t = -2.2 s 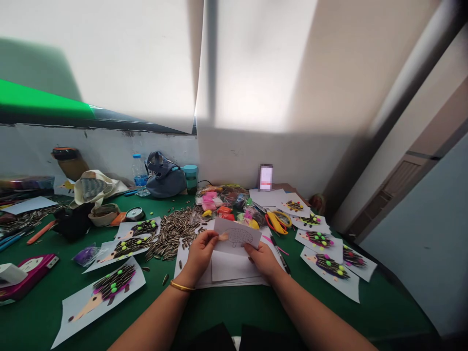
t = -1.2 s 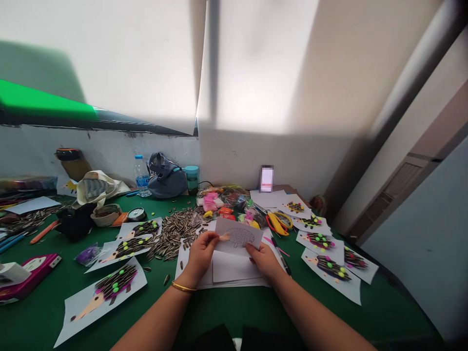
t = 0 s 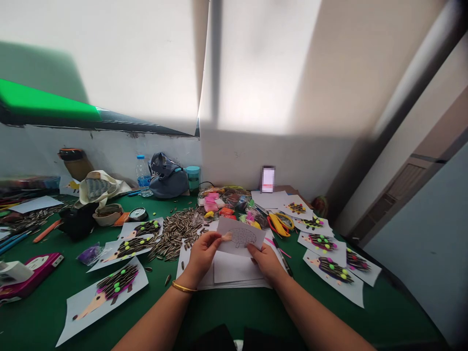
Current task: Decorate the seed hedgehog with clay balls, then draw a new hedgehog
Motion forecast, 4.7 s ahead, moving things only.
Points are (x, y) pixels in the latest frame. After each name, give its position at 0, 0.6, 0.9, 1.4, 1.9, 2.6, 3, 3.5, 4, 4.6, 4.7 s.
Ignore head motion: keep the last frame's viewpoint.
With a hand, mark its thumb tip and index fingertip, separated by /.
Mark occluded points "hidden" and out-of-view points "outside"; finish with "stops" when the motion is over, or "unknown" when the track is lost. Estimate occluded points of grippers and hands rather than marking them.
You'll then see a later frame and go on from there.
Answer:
white card with hedgehog drawing: (241, 237) (239, 238) (240, 236) (239, 239) (245, 229) (245, 228) (240, 237) stops
small bit of peach clay: hidden hidden hidden hidden (214, 231) (218, 249) (221, 260) stops
left hand: (221, 240)/(220, 237) (220, 240)/(221, 241) (217, 239)/(219, 237) (219, 242)/(222, 243) (215, 233)/(213, 230) (229, 251)/(226, 246) (219, 236)/(222, 240) (220, 236)/(222, 242) stops
right hand: (248, 244)/(244, 245) (248, 243)/(244, 244) (248, 243)/(244, 243) (248, 243)/(245, 245) (252, 239)/(250, 236) (253, 238)/(251, 234) (249, 243)/(245, 243) stops

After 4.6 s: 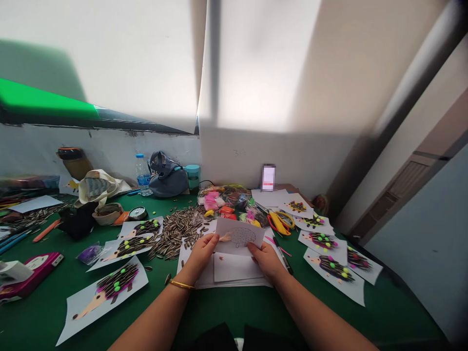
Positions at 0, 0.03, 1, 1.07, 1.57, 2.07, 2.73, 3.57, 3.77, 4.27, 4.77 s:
left hand: (222, 236)/(225, 241) (223, 237)/(226, 241) (227, 242)/(228, 241) (226, 241)/(229, 241) (227, 243)/(228, 239) (226, 240)/(227, 241) (219, 237)/(221, 232) (221, 239)/(221, 237) (222, 240)/(222, 239) stops

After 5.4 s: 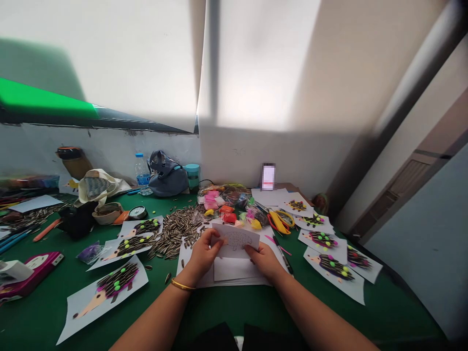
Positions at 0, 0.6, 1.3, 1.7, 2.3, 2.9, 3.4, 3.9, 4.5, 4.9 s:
left hand: (223, 242)/(219, 237) (225, 243)/(218, 233) (224, 241)/(221, 240) (221, 239)/(221, 239) (223, 242)/(223, 235) (223, 239)/(222, 238) (219, 236)/(213, 233) (218, 234)/(214, 228) (227, 240)/(227, 235) (227, 241)/(226, 236)
right hand: (245, 245)/(244, 251) (244, 246)/(243, 252) (247, 242)/(243, 243) (247, 242)/(243, 243) (248, 242)/(243, 241) (248, 242)/(243, 244) stops

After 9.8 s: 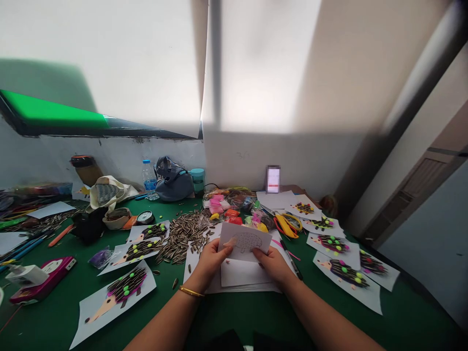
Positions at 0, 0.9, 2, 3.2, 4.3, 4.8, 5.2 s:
left hand: (234, 246)/(233, 241) (233, 247)/(232, 245) (225, 243)/(227, 241) (227, 242)/(219, 226) (232, 245)/(224, 231) (234, 245)/(226, 230) (230, 242)/(222, 227)

